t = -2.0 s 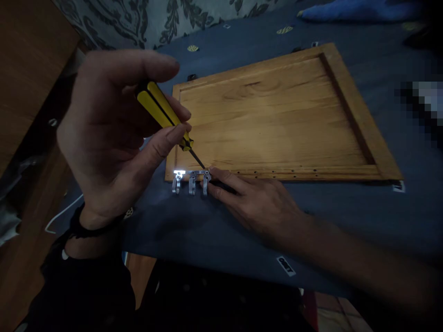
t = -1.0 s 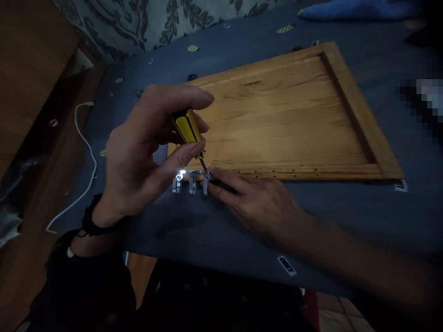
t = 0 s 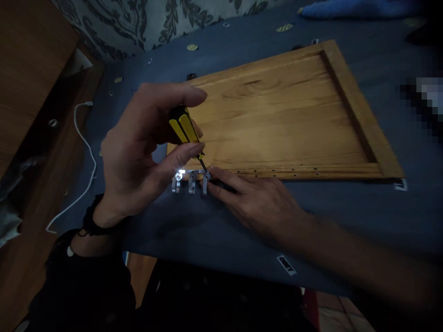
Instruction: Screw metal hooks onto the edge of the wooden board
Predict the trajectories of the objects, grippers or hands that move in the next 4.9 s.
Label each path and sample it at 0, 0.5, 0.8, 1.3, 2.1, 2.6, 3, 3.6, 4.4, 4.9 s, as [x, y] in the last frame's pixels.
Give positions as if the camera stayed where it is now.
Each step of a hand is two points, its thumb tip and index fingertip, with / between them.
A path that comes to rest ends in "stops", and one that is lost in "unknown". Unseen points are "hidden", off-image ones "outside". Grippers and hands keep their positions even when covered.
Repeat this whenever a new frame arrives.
yellow-handled screwdriver: [189, 136] [195, 143] [191, 138] [168, 120] [189, 136] [196, 145] [189, 140] [190, 138] [196, 136] [190, 143]
left hand: [209, 152]/[214, 90] [211, 160]/[242, 98] [212, 165]/[228, 93] [187, 137]/[192, 60] [202, 152]/[219, 91] [218, 163]/[235, 99] [216, 164]/[227, 97] [213, 157]/[237, 105] [228, 19]/[201, 129] outside/[188, 126]

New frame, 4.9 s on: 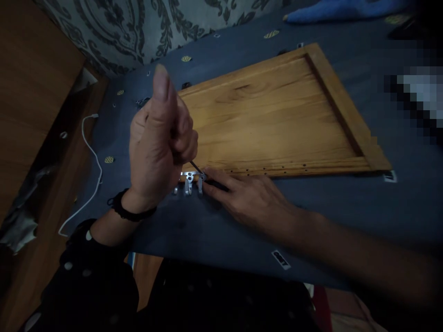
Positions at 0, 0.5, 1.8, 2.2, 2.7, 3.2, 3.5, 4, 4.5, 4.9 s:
yellow-handled screwdriver: [176, 148] [177, 148] [179, 158] [182, 155] [182, 153] [187, 152] [188, 151] [169, 148] [173, 151] [155, 127]
left hand: [148, 33]/[173, 134] [169, 42]/[177, 139] unknown

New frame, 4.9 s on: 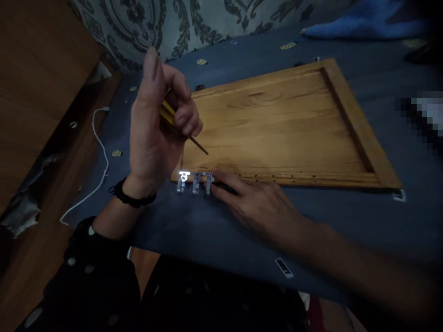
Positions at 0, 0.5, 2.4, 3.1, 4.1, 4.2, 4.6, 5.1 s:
yellow-handled screwdriver: [177, 124] [201, 140] [205, 138] stops
left hand: [138, 31]/[186, 105] [186, 114]/[187, 119] [216, 199]/[215, 154] [154, 122]/[157, 120] [150, 128]/[157, 130] [148, 129]/[155, 131] [145, 128]/[150, 130] [202, 163]/[200, 161]
right hand: [229, 193]/[210, 187] [234, 191]/[212, 188] [233, 192]/[210, 186] [243, 191]/[211, 187] [239, 191]/[212, 189] [237, 191]/[213, 190] [235, 189]/[214, 189] [232, 190]/[212, 187]

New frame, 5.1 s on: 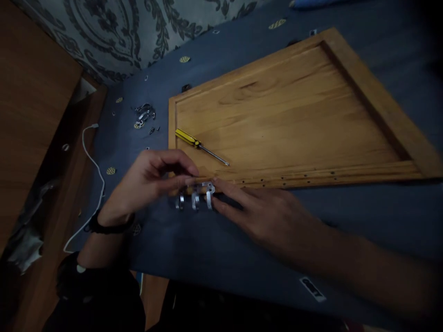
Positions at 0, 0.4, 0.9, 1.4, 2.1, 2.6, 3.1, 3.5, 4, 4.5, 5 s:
left hand: [196, 176]/[194, 174] [210, 189]/[214, 191] [211, 190]/[215, 192] [210, 189]/[213, 190] [213, 192]/[211, 189] [207, 186]/[203, 178] [222, 220]/[212, 187] [207, 222]/[199, 188] [210, 219]/[200, 187] [215, 214]/[211, 191] [218, 214]/[215, 184]

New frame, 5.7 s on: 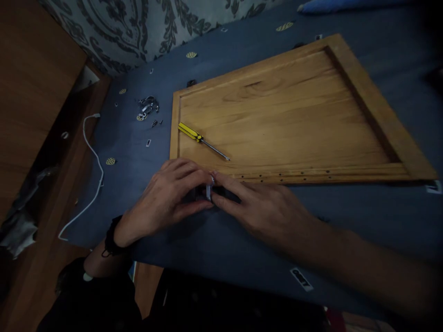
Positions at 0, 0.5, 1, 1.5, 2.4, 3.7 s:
yellow-handled screwdriver: [200, 138] [200, 138] [200, 138] [200, 138] [200, 138] [162, 145]
metal triple-hook rack: [207, 190] [207, 192] [207, 190] [206, 190] [194, 188] [195, 184]
left hand: [215, 204]/[214, 185] [214, 204]/[218, 183] [216, 204]/[214, 185] [217, 203]/[212, 187] [203, 174]/[203, 163] [160, 136]/[157, 128]
right hand: [228, 196]/[212, 192] [227, 194]/[214, 194] [228, 194]/[213, 194] [229, 196]/[212, 188] [233, 195]/[211, 189] [238, 194]/[213, 189]

